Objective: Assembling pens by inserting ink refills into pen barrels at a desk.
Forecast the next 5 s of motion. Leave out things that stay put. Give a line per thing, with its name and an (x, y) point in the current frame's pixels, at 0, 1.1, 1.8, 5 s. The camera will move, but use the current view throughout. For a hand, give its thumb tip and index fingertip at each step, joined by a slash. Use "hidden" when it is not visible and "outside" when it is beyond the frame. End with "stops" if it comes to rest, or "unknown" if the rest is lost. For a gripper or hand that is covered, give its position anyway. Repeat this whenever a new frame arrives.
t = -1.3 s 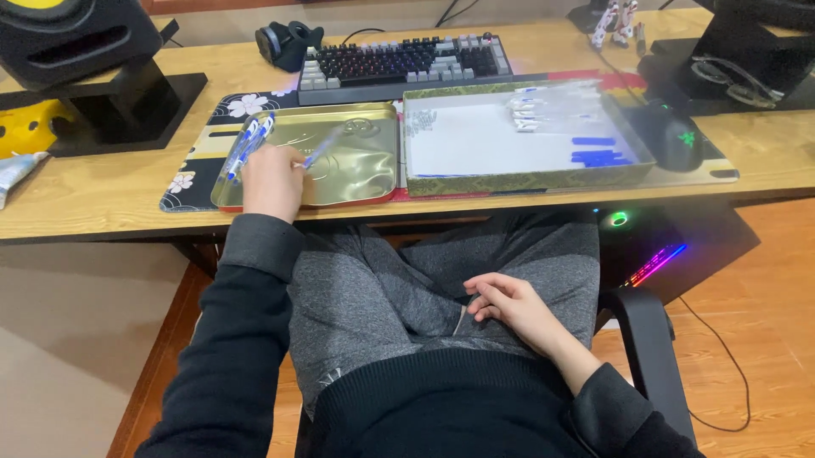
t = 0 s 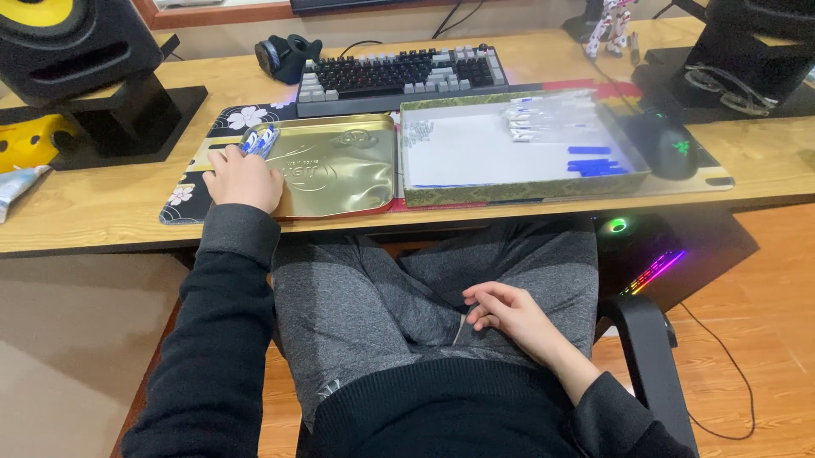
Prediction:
assembled blue and white pen: (265, 144) (253, 158) stops
clear pen barrel with white clip: hidden (523, 137) (517, 147) (401, 218)
left hand: (272, 172)/(257, 172) (472, 280)/(473, 254) (465, 278)/(468, 255) (410, 219)/(415, 212)
right hand: (479, 294)/(463, 294) (533, 152)/(529, 138) (525, 154)/(520, 145) unknown

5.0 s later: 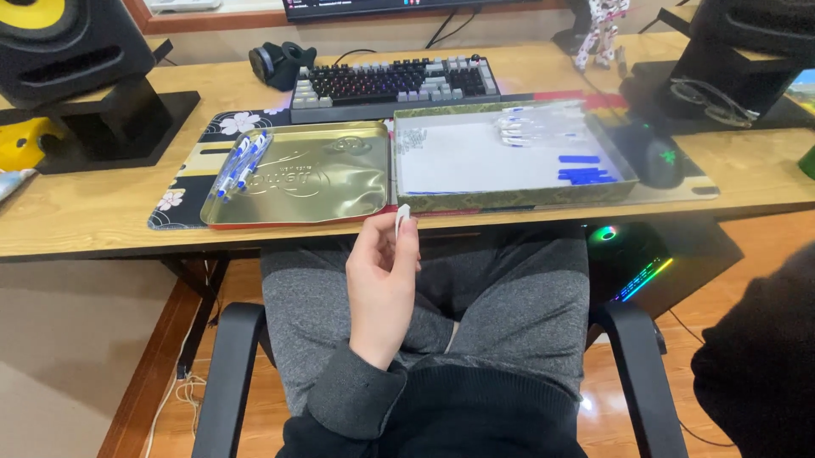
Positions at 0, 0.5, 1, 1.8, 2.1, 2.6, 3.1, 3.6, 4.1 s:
clear pen barrel with white clip: (401, 224) (403, 232) (409, 231) (414, 244) (414, 244) (432, 252) (422, 246) stops
small metal pen spring: hidden hidden hidden hidden (428, 139) (431, 158) (435, 186) (442, 226) hidden
left hand: (410, 226)/(414, 219) (413, 231)/(417, 224) (418, 229)/(421, 230) (423, 242)/(425, 239) (425, 241)/(426, 238) (441, 251)/(442, 241) (430, 243)/(431, 220) stops

